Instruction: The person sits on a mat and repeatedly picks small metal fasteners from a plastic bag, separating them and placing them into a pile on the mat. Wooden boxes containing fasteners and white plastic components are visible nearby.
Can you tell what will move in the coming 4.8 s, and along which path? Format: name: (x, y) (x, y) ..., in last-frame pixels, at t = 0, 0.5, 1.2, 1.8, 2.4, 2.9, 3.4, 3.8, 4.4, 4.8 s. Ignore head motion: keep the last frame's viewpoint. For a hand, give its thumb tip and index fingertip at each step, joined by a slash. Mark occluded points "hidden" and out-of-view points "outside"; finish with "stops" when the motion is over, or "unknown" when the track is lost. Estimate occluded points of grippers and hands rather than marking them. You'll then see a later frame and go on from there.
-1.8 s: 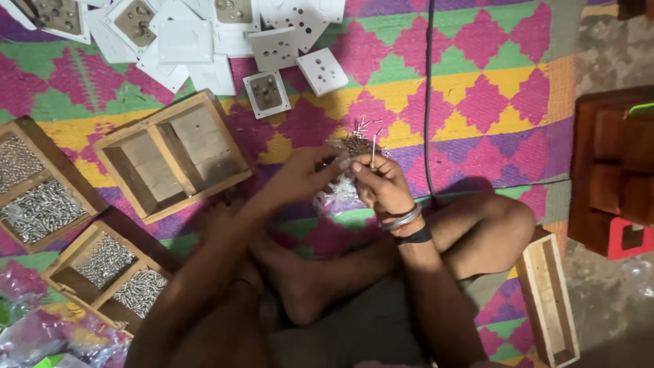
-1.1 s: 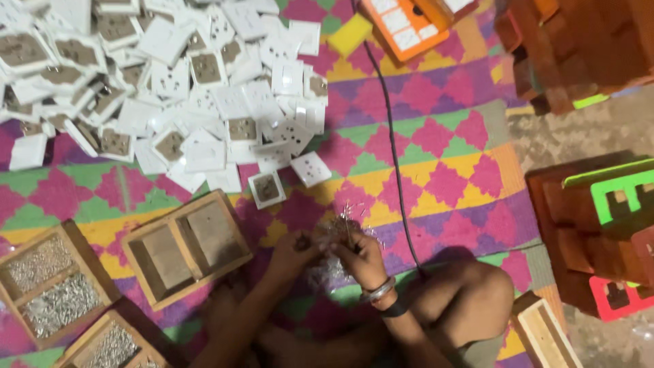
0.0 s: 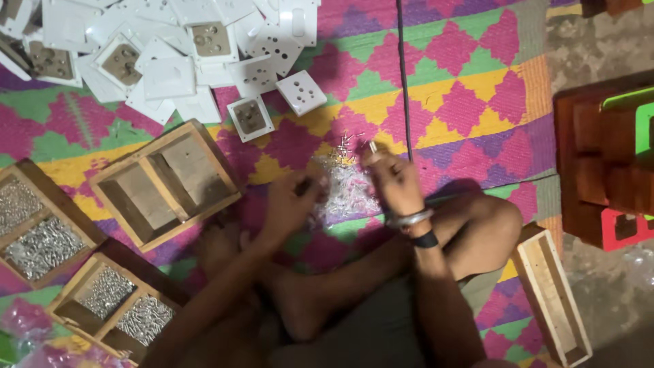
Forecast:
small screwdriver: (376, 155) (347, 188) (369, 185) (365, 182) (352, 178) (355, 168) (365, 167) (358, 168) (356, 171) (352, 177)
small clear screw packet: (325, 178) (329, 176) (338, 162) (344, 173) hidden hidden hidden hidden hidden hidden
small clear screw packet: hidden hidden hidden hidden (333, 170) (334, 166) (331, 175) (330, 176) (327, 178) (325, 181)
left hand: (324, 183)/(330, 182) (325, 167)/(325, 174) (327, 159)/(328, 154) (338, 176)/(340, 169) (223, 222)/(221, 219) (289, 188)/(283, 170) (320, 176)/(325, 169) (321, 180)/(322, 172) (324, 181)/(328, 174) (323, 184)/(325, 180)
right hand: (368, 163)/(361, 169) (332, 190)/(338, 195) (364, 164)/(362, 171) (362, 165)/(349, 170) (334, 172)/(334, 169) (332, 170)/(335, 164) (343, 172)/(338, 171) (339, 172)/(336, 173) (334, 178)/(335, 178) (333, 180)/(331, 179)

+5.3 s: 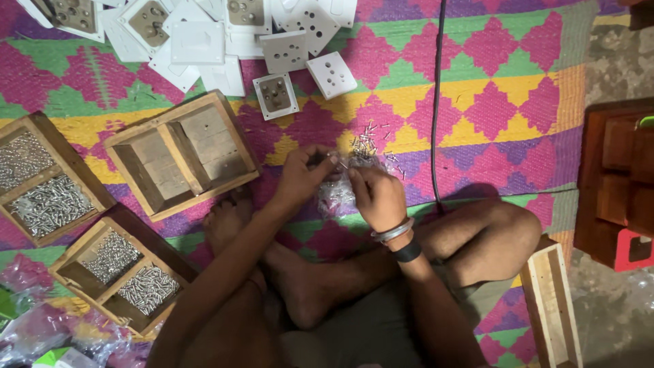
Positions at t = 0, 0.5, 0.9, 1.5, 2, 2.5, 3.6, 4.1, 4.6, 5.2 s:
small screwdriver: (353, 171) (363, 168) (371, 166) (358, 165) (359, 165) (385, 157) (396, 155) (393, 154) (382, 161) (368, 160)
small clear screw packet: (340, 164) (351, 165) (342, 166) (341, 161) (351, 154) (357, 149) (362, 148) (361, 149) hidden hidden
small clear screw packet: hidden hidden hidden hidden hidden hidden hidden hidden (363, 166) (338, 161)
left hand: (335, 159)/(337, 155) (341, 166)/(346, 158) (330, 158)/(334, 159) (341, 157)/(339, 160) (344, 138)/(341, 141) (344, 138)/(347, 141) (347, 140)/(346, 128) (346, 141)/(345, 137) (269, 199)/(269, 191) (297, 174)/(293, 151)
right hand: (353, 170)/(355, 180) (366, 161)/(374, 164) (364, 170)/(360, 172) (343, 169)/(339, 170) (354, 169)/(357, 168) (376, 151)/(375, 155) (381, 151)/(379, 153) (378, 152)/(375, 156) (364, 165)/(358, 164) (344, 162)/(347, 163)

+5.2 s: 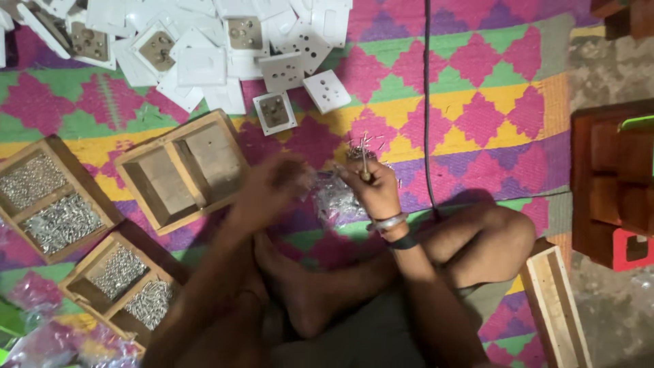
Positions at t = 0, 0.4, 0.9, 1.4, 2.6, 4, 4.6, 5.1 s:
small screwdriver: (365, 170) (367, 174) (349, 177) hidden (371, 183) (376, 170) stops
small clear screw packet: (336, 172) (343, 178) (337, 173) (344, 184) (354, 164) stops
left hand: (297, 185)/(293, 164) (340, 179)/(341, 171) (334, 175)/(335, 167) (335, 178)/(338, 169) (351, 159)/(355, 166) (345, 165)/(341, 161) (344, 162)/(342, 154) (339, 167)/(337, 161)
right hand: (342, 173)/(345, 173) (352, 177)/(346, 180) (351, 181)/(352, 184) (361, 177)/(364, 178) (358, 178)/(360, 176) (362, 166)/(360, 173) (361, 169)/(359, 168) (358, 174)/(357, 173)

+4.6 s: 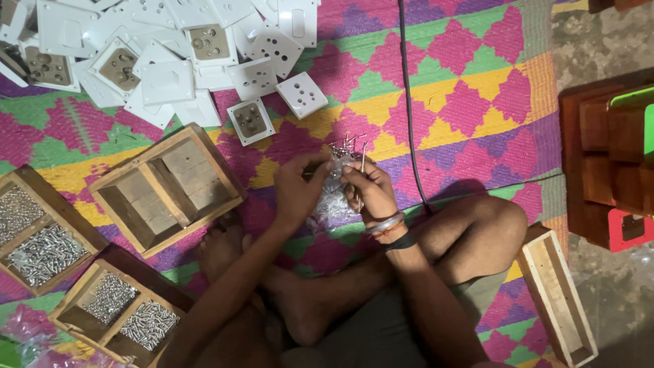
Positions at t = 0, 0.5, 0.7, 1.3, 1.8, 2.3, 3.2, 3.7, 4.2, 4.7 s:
small screwdriver: (362, 169) (360, 169) (360, 169) hidden hidden (353, 172) (330, 176) (340, 193) (351, 182) (351, 186)
small clear screw packet: hidden hidden hidden hidden hidden (337, 176) (324, 196) (316, 209) (333, 192) (329, 195)
left hand: (329, 165)/(326, 157) (325, 170)/(322, 164) (325, 168)/(322, 161) (293, 180)/(290, 160) (297, 176)/(302, 157) (340, 170)/(338, 144) (321, 161)/(330, 159) (334, 191)/(341, 174) (346, 194)/(341, 177) (344, 188)/(342, 179)
right hand: (347, 171)/(345, 169) (345, 176)/(343, 175) (346, 173)/(345, 172) (340, 176)/(338, 163) (321, 186)/(313, 172) (331, 174)/(335, 175) (314, 187)/(310, 171) (315, 199)/(309, 192) (327, 191)/(324, 183) (327, 191)/(327, 192)

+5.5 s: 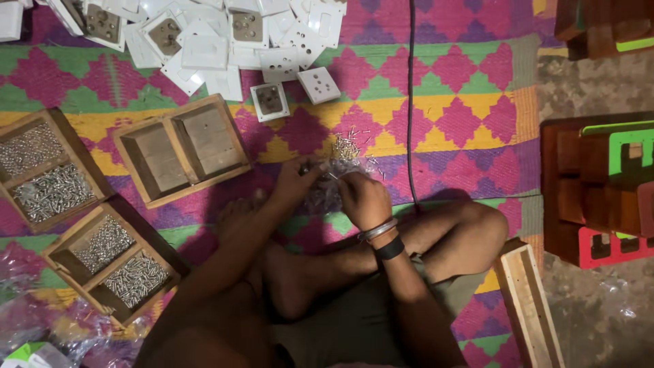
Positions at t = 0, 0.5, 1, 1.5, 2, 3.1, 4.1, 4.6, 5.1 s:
small screwdriver: (339, 181) (343, 176) (347, 172) (358, 185) (359, 171) (375, 158) (345, 167) (352, 168) (352, 164)
small clear screw packet: (327, 171) (341, 184) (331, 171) (339, 166) (340, 155) hidden hidden hidden hidden
small clear screw packet: hidden hidden hidden hidden hidden (360, 156) (327, 166) stops
left hand: (329, 162)/(332, 158) (327, 182)/(329, 178) (331, 168)/(331, 170) (334, 156)/(330, 161) (332, 150)/(334, 148) (96, 168)/(104, 162) (324, 161)/(331, 152) (321, 164)/(325, 159) (318, 163)/(320, 158)
right hand: (339, 180)/(343, 181) (365, 169)/(370, 165) (331, 176)/(340, 184) (339, 179)/(342, 185) (350, 157)/(350, 167) (360, 153)/(357, 160) (328, 171)/(329, 171) (336, 166)/(338, 166) (339, 166)/(336, 166)

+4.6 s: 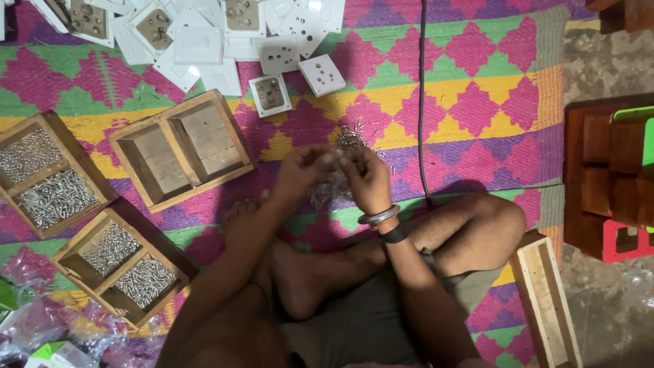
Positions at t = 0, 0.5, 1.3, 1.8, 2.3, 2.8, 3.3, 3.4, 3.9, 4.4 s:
small screwdriver: (360, 163) (360, 158) (354, 161) (355, 162) (353, 162) (359, 158) (353, 156) (355, 155) (341, 173) hidden
small clear screw packet: (336, 159) (335, 163) (331, 164) (330, 163) (329, 161) (331, 162) (336, 163) (335, 166) (328, 159) (347, 169)
right hand: (343, 161)/(344, 160) (346, 160)/(343, 161) (341, 164)/(338, 162) (341, 163)/(336, 159) (337, 164)/(336, 164) (343, 157)/(340, 160) (349, 161)/(342, 163) (349, 162)/(341, 164) (342, 172)/(347, 177) (371, 156)/(376, 157)

